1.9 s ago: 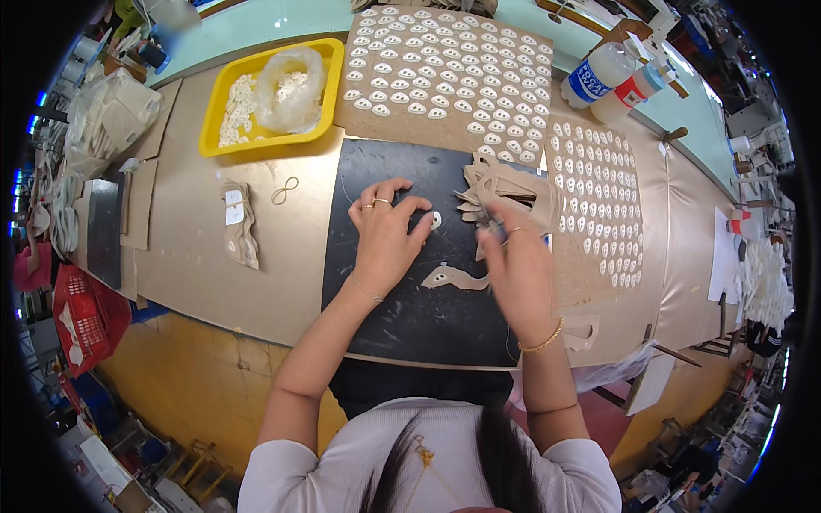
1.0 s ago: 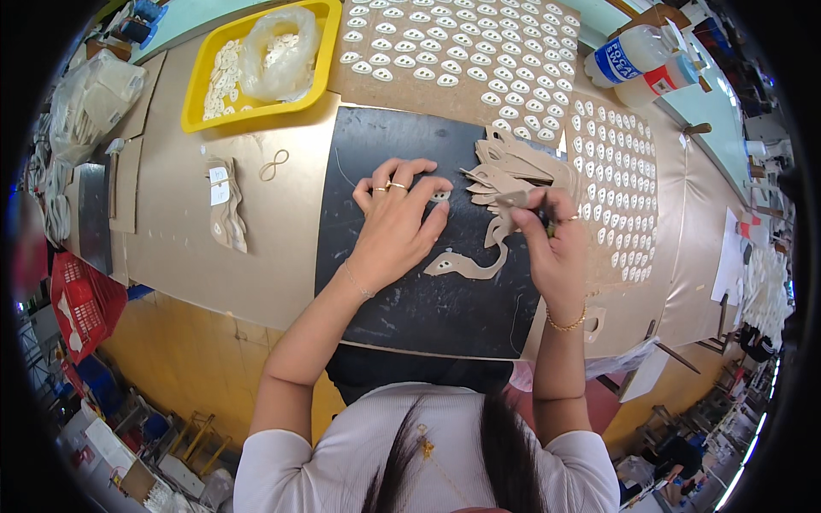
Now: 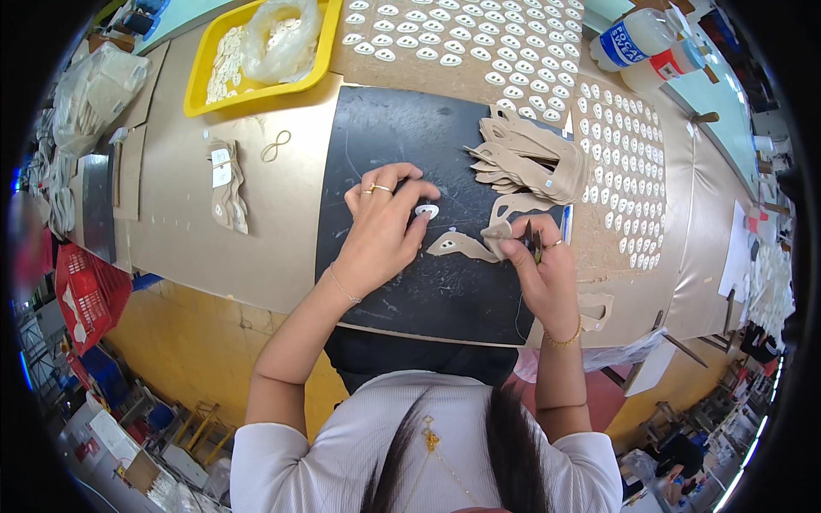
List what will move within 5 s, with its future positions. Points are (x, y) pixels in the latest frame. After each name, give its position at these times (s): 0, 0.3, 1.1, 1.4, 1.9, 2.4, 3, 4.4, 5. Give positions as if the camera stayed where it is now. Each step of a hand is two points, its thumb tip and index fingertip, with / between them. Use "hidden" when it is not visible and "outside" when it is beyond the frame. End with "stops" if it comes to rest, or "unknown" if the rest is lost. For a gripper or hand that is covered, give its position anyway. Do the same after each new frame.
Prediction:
green-handled thread snips: (532, 241) (492, 211) (451, 199) (451, 199) (449, 198) (449, 196) (449, 195) hidden hidden
beige U-shaped fabric piece: (495, 240) (472, 235) (466, 233) (468, 234) (470, 235) (470, 234) (465, 234) (455, 205) (451, 199)
left hand: (421, 219)/(431, 193) (410, 214)/(408, 178) (396, 259)/(414, 221) (397, 261)/(417, 222) (402, 261)/(423, 220) (408, 257)/(423, 220) (414, 257)/(424, 221) (399, 253)/(427, 223) (407, 245)/(423, 220)
right hand: (498, 242)/(506, 231) (463, 213)/(469, 207) (439, 206)/(447, 195) (438, 205)/(444, 194) (439, 205)/(444, 193) (441, 207)/(445, 194) (442, 207)/(448, 191) (460, 266)/(458, 259) (459, 265)/(458, 256)

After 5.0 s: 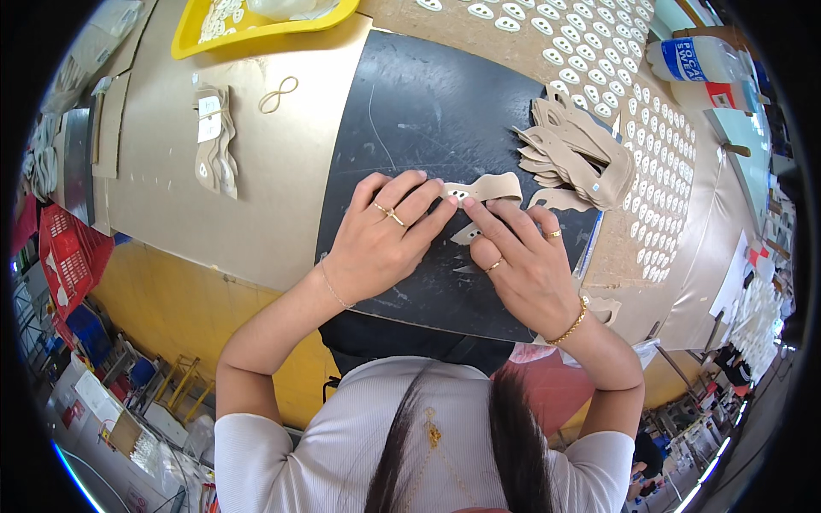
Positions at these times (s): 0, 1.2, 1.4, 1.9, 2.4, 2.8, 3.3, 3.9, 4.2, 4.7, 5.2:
green-handled thread snips: hidden hidden (485, 235) (513, 237) (539, 239) (564, 241) (552, 232) (572, 233) (584, 243) (614, 321) (629, 354)
beige U-shaped fabric piece: (500, 191) (499, 182) (501, 187) (488, 214) (491, 206) (515, 220) (516, 213) (547, 219) (559, 229) (581, 297) (602, 328)
small white eyelet patch: (459, 195) (463, 193) (465, 201) (460, 201) (459, 204) (462, 198) (455, 184) (512, 189) (506, 185) hidden hidden
left hand: (425, 224)/(448, 200) (424, 225)/(451, 192) (424, 224)/(449, 196) (443, 215)/(446, 191) (442, 215)/(451, 192) (432, 219)/(448, 193) (422, 197)/(436, 167) (438, 219)/(456, 194) (460, 251)/(475, 226) (443, 241)/(462, 219) (428, 230)/(447, 210)
right hand: (481, 254)/(483, 246) (477, 231)/(476, 219) (491, 230)/(483, 223) (487, 219)/(483, 200) (483, 223)/(473, 204) (533, 211)/(533, 192) (529, 218)/(545, 211) (549, 221)/(560, 228) (558, 236)/(575, 217) (590, 300)/(597, 299) (614, 333)/(622, 334)

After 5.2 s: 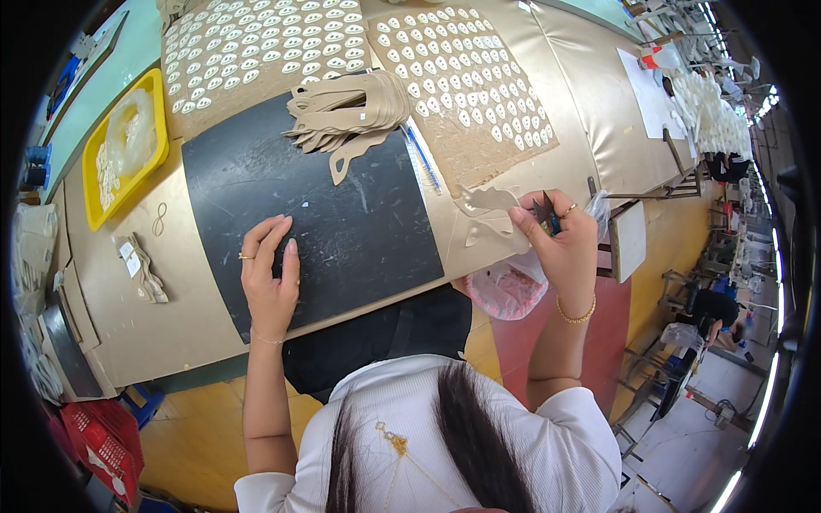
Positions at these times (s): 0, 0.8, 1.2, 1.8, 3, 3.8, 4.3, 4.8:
green-handled thread snips: (548, 215) (528, 158) (509, 139) (501, 136) (508, 136) (420, 197) (332, 218) (368, 114)
small white eyelet patch: hidden hidden (494, 135) (496, 136) (497, 136) (385, 195) (315, 212) (318, 213)
left hand: (288, 244)/(288, 221) (320, 242)/(323, 218) (434, 221)/(452, 196) (440, 218)/(452, 201) (445, 216)/(453, 198) (445, 271)/(448, 253) (320, 252)/(314, 218) (325, 232)/(318, 216)
right hand: (510, 209)/(525, 205) (509, 163)/(531, 140) (508, 150)/(515, 128) (512, 137)/(511, 135) (511, 142)/(514, 134) (408, 201)/(412, 193) (326, 227)/(337, 214) (347, 128)/(354, 109)

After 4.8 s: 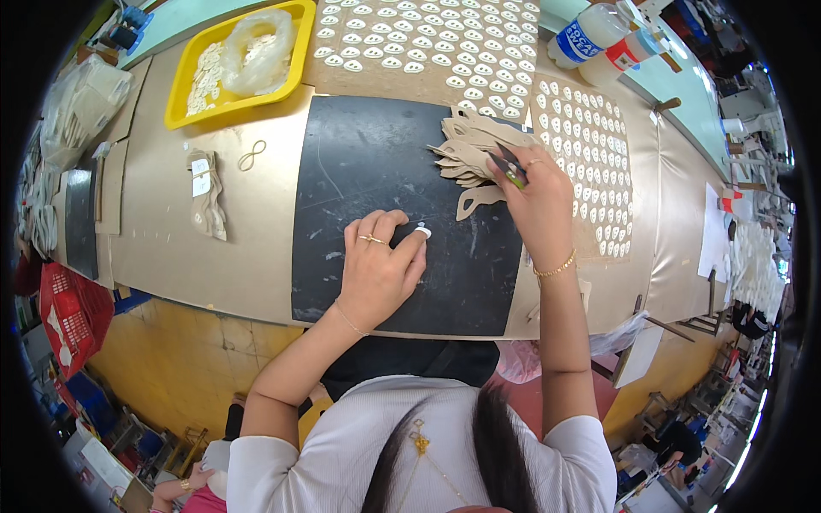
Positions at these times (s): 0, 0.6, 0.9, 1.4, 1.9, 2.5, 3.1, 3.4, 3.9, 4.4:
green-handled thread snips: (511, 169) (481, 173) (486, 191) (491, 179) (596, 142) (612, 151) (447, 239) (445, 245) stops
small white eyelet patch: (423, 232) (417, 248) stops
beige U-shaped fabric piece: hidden (459, 159) (460, 182) (469, 143) (549, 142) (580, 135) (495, 205) (498, 208) stops
left hand: (419, 252)/(422, 235) (407, 265)/(408, 254) (394, 262)/(395, 249) (394, 259)/(400, 243) (396, 264)/(403, 248) (395, 270)/(403, 252) (395, 289)/(400, 268) stops
right hand: (487, 172)/(500, 158) (479, 175)/(478, 155) (465, 188)/(472, 176) (482, 167)/(473, 151) (552, 131)/(551, 124) (583, 131)/(580, 123) (424, 250)/(436, 232) stops

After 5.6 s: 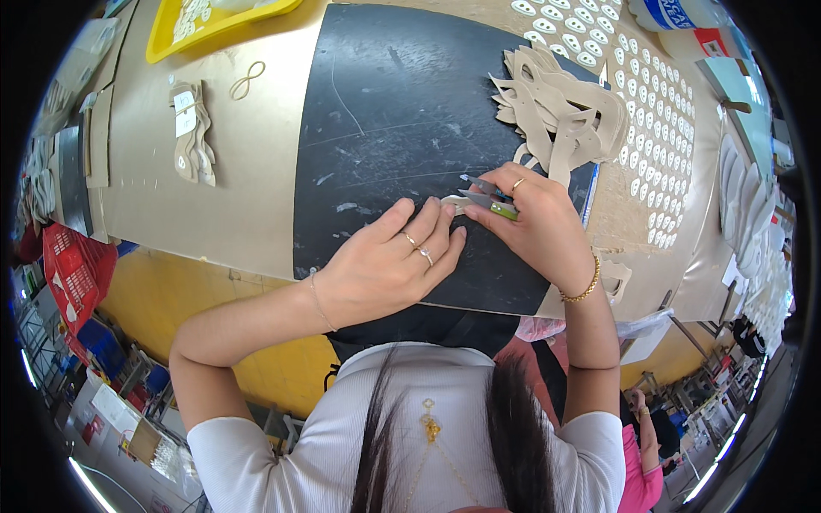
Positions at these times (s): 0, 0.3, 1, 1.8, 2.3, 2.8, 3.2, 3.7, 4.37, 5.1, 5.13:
green-handled thread snips: (491, 200) (493, 197) (489, 190) (476, 185) (477, 180) (472, 264) (481, 259) outside (505, 76) (489, 172) (485, 169)
small white eyelet patch: (458, 206) (458, 205) (456, 203) (454, 203) (456, 198) (450, 205) (454, 199) hidden hidden (441, 204) (441, 204)
beige U-shaped fabric piece: (559, 169) (558, 165) (558, 164) (561, 167) (562, 165) (555, 203) (562, 198) (545, 215) (477, 218) stops
small white eyelet patch: hidden hidden hidden hidden hidden hidden hidden hidden outside (449, 147) (448, 145)
left hand: (426, 254)/(450, 231) (428, 256)/(452, 230) (426, 256)/(448, 232) (425, 248)/(442, 208) (427, 230)/(449, 199) (424, 247)/(443, 213) (436, 237)/(448, 194) (464, 263)/(477, 212) (467, 264)/(479, 219) (432, 189)/(423, 151) (430, 178)/(422, 141)
right hand: (471, 208)/(481, 187) (475, 204)/(487, 187) (469, 198)/(489, 182) (465, 199)/(484, 183) (475, 193)/(486, 175) (471, 243)/(473, 237) (486, 239)/(476, 226) (523, 12)/outside outside (475, 168)/(489, 160) (471, 167)/(483, 161)

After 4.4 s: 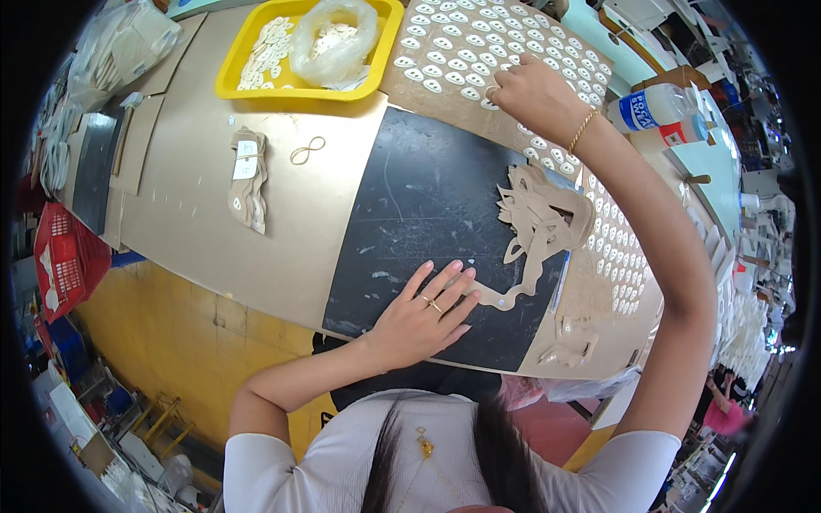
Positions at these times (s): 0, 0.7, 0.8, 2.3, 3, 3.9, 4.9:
green-handled thread snips: (505, 185) (487, 257) (484, 255) (548, 248) (523, 234) (474, 234) (468, 232)
beige U-shaped fabric piece: (523, 289) (523, 289) (523, 289) (514, 276) (505, 270) (485, 278) (483, 279)
small white eyelet patch: (489, 103) (460, 237) (459, 235) (451, 237) (450, 241) stops
left hand: (462, 329)/(475, 293) (442, 267)/(440, 238) (442, 259)/(440, 230) (420, 251)/(431, 228) (432, 254)/(450, 232) (409, 266)/(432, 240) (408, 275)/(437, 250)
right hand: (507, 98)/(508, 100) (477, 254)/(487, 248) (474, 253)/(483, 248) (519, 247)/(522, 239) (496, 239)/(499, 231) (454, 240)/(465, 233) (454, 237)/(465, 231)

